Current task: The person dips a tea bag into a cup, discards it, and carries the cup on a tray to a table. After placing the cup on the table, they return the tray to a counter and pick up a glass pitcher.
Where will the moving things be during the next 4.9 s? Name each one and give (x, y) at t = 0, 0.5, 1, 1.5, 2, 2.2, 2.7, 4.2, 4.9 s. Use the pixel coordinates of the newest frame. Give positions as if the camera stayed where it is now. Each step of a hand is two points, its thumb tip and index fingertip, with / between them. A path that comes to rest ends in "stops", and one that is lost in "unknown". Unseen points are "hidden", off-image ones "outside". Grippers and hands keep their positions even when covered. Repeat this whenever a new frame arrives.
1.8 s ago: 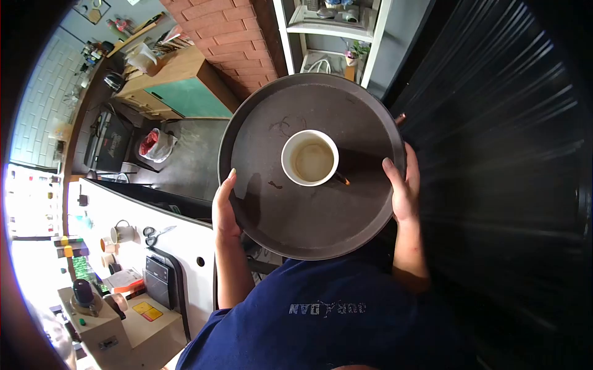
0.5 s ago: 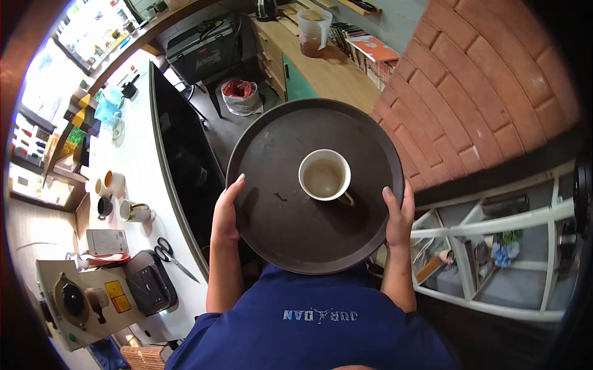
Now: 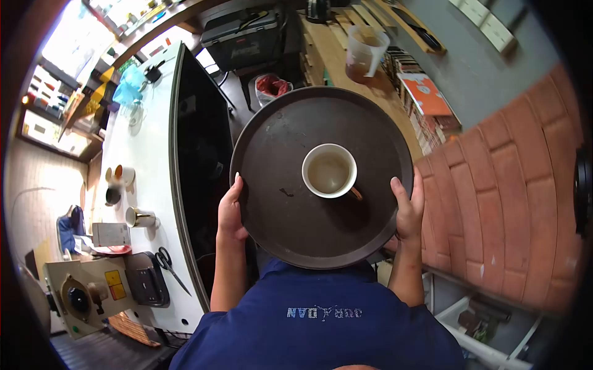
round dark brown serving tray: (322, 178) (209, 112) (165, 130) (154, 126) (172, 155) (175, 167) (168, 203) (164, 196) (160, 191)
white mug with gold handle: (329, 171) (213, 102) (153, 113) (148, 95) (131, 99) (123, 129) (124, 188) (124, 207) (125, 210)
left hand: (236, 174)/(259, 167) (164, 143)/(178, 131) (135, 170)/(143, 159) (133, 162)/(139, 158) (159, 185)/(171, 186) (165, 196)/(174, 199) (168, 231)/(170, 233) (172, 217)/(172, 222) (166, 215)/(167, 220)
right hand: (395, 176)/(401, 158) (258, 79)/(269, 65) (168, 114)/(168, 108) (159, 95)/(160, 92) (141, 97)/(141, 97) (131, 126)/(135, 123) (130, 186)/(136, 174) (129, 205)/(134, 196) (130, 174)/(134, 177)

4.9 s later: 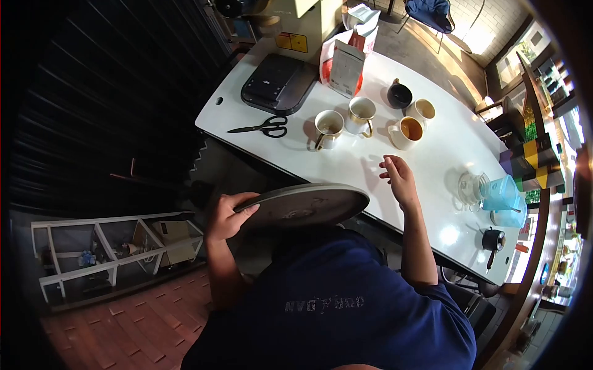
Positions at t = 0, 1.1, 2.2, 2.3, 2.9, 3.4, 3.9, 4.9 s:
round dark brown serving tray: (300, 206) (266, 272) (231, 347) (236, 349) (248, 347) (249, 350) (250, 350) (245, 348)
left hand: (258, 204)/(259, 196) (215, 320)/(207, 309) outside outside (280, 366)/(277, 368) (279, 367)/(278, 367) (278, 367)/(276, 367) (229, 357)/(234, 354)
right hand: (386, 157)/(385, 154) (325, 236)/(313, 232) (221, 308)/(222, 300) (221, 314)/(222, 306) (224, 326)/(218, 318) (225, 332)/(219, 325) (227, 331)/(216, 326) (212, 292)/(215, 287)

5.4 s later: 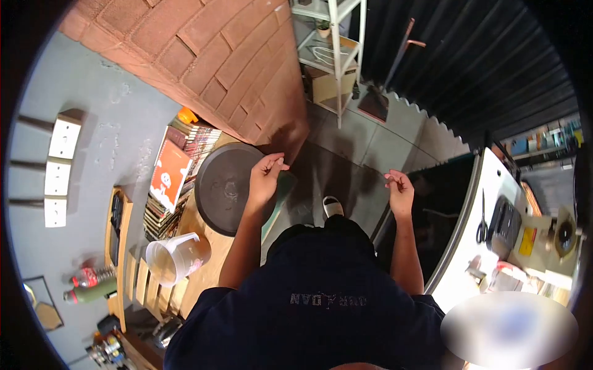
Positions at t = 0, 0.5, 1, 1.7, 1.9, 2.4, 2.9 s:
left hand: (280, 158)/(283, 153) (310, 197)/(310, 193) (411, 265)/(397, 265) (432, 340)/(428, 337) (438, 343)/(434, 339) (445, 338)/(441, 336) (437, 358)/(434, 355)
right hand: (391, 174)/(389, 169) (363, 253)/(364, 248) (397, 332)/(401, 329) outside outside outside outside

